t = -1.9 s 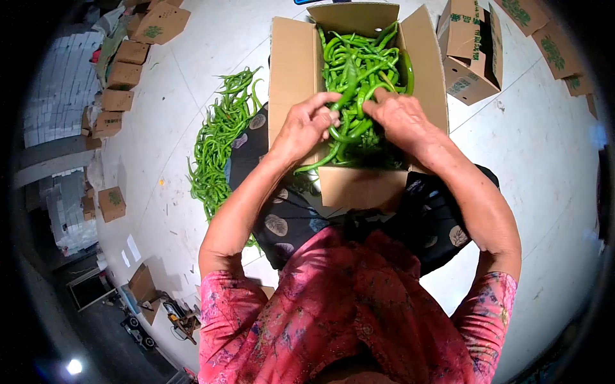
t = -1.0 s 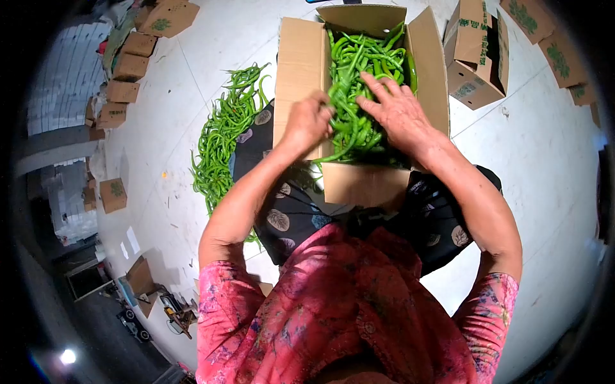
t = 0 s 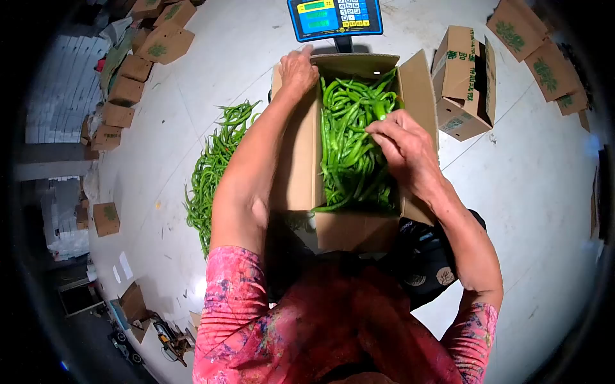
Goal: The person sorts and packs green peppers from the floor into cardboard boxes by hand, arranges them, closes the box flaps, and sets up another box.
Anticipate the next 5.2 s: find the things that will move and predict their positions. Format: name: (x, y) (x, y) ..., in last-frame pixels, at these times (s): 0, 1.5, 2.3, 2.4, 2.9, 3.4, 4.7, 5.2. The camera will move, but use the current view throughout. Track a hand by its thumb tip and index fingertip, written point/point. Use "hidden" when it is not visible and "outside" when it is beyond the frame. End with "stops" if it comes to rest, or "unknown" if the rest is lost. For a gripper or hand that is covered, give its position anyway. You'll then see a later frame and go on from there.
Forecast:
long green pepper with red tip: (403, 124) (403, 124) (403, 124) (403, 124) (401, 114) (344, 118) (356, 85) (350, 124)
left hand: (310, 66)/(308, 54) (329, 117)/(333, 109) (352, 143)/(346, 141) (331, 117)/(323, 124) (407, 124)/(395, 117) (337, 86)/(342, 92) (374, 110)/(382, 91) (328, 174)/(342, 159)
right hand: (380, 139)/(372, 129) (386, 119)/(384, 100) (396, 164)/(392, 162) (394, 186)/(395, 187) (399, 166)/(395, 161) (401, 187)/(400, 184) (387, 190)/(383, 179) (383, 173)/(372, 170)

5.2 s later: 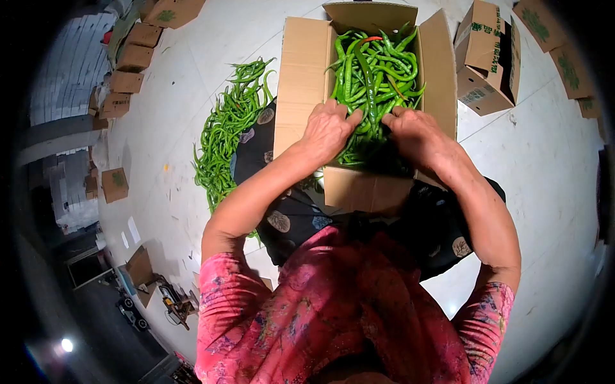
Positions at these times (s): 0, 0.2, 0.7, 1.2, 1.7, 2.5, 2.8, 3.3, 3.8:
thick green pepper: hidden (351, 110) (329, 74) hidden hidden hidden hidden hidden hidden
left hand: (341, 126)/(357, 112) (345, 115)/(352, 104) (316, 87)/(315, 69) (326, 120)/(325, 104) unknown
right hand: (400, 129)/(389, 125) (402, 131)/(392, 121) (392, 131)/(380, 126) (385, 132)/(383, 125) (392, 124)/(397, 116) (368, 139)/(364, 119) (371, 156)/(357, 133) (392, 164)/(382, 154) (394, 143)/(391, 138)

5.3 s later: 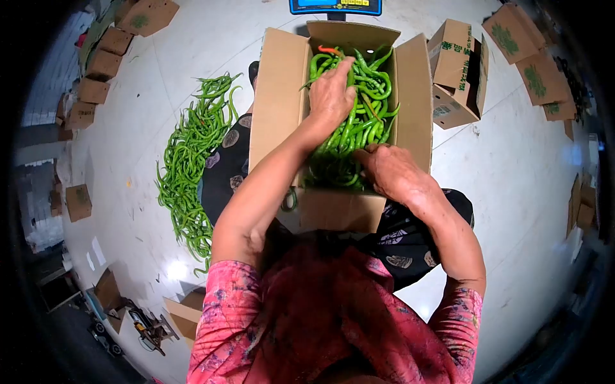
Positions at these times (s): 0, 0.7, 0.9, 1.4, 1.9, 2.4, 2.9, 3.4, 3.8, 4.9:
long green pepper with red tip: (339, 56) (358, 94) stops
left hand: (351, 89)/(352, 64) (358, 68)/(351, 55) (359, 73)/(354, 59) (371, 74)/(378, 65) (368, 86)/(374, 79) (357, 75)/(354, 54) (289, 120)/(293, 108) (323, 142)/(319, 146) (346, 146)/(336, 145) (328, 65)/(314, 67)
right hand: (372, 171)/(362, 158) (385, 176)/(369, 147) (383, 172)/(371, 147) (387, 174)/(371, 148) (386, 178)/(370, 152) (395, 149)/(395, 140) (382, 155)/(382, 141) (386, 153)/(384, 137) (373, 153)/(360, 125) (377, 145)/(366, 134)

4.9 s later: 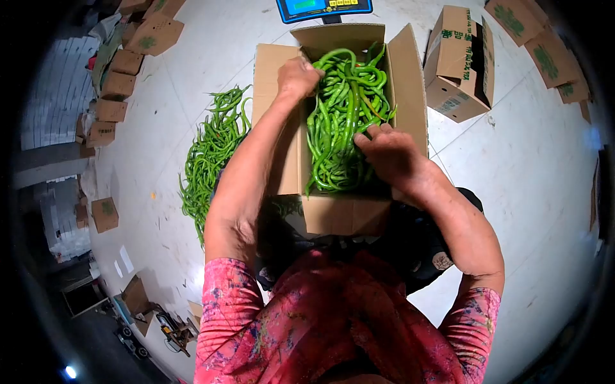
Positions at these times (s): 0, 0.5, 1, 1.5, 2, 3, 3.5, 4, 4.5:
curved green pepper: hidden hidden (374, 54) (386, 88) (405, 94) (444, 57) (395, 74) (351, 51) (346, 51)
left hand: (321, 71)/(307, 75) (356, 61)/(350, 47) (373, 54)/(374, 49) (377, 131)/(384, 117) (353, 119)/(363, 92) (363, 60)/(358, 51) (399, 92)/(389, 88) (340, 56)/(344, 59) (330, 60)/(324, 49)
right hand: (373, 148)/(360, 137) (378, 158)/(360, 143) (388, 158)/(372, 134) (392, 97)/(389, 100) (379, 113)/(373, 108) (430, 73)/(417, 71) (381, 100)/(388, 89) (398, 119)/(401, 109) (385, 150)/(377, 127)

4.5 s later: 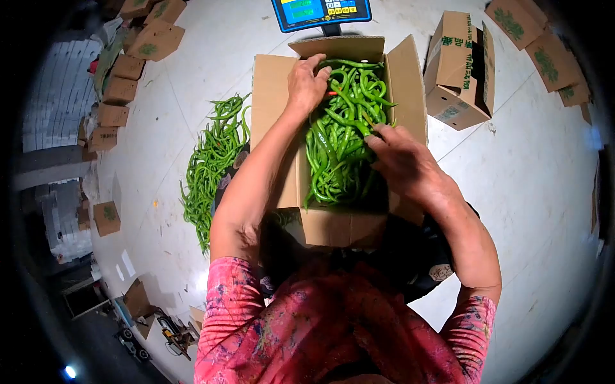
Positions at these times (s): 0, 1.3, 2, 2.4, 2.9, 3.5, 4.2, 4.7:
curled light green pepper: hidden hidden hidden hidden (368, 155) (368, 155) (361, 159) (339, 171)
left hand: (328, 72)/(322, 60) (340, 133)/(347, 122) (344, 87)/(329, 90) (333, 82)/(330, 84) (316, 169)/(311, 160) (327, 176)/(320, 173) (351, 140)/(346, 148) (327, 135)/(331, 137)
right hand: (382, 166)/(374, 143) (393, 133)/(389, 121) (411, 116)/(412, 105) (409, 119)/(410, 105) (391, 140)/(389, 127) (419, 121)/(419, 107) (414, 127)/(416, 113) (407, 133)/(410, 120)

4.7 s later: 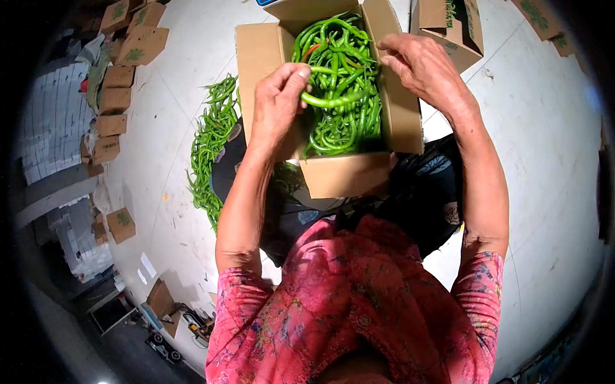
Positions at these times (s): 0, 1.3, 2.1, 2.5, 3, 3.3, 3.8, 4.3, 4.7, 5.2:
left hand: (306, 71)/(313, 74) (371, 97)/(373, 72) (371, 100)/(375, 89) (371, 90)/(365, 62) (339, 46)/(322, 27) (347, 44)/(331, 25) (337, 43)/(331, 27) (334, 37)/(327, 34) (335, 29)/(336, 24) (339, 43)/(340, 34)

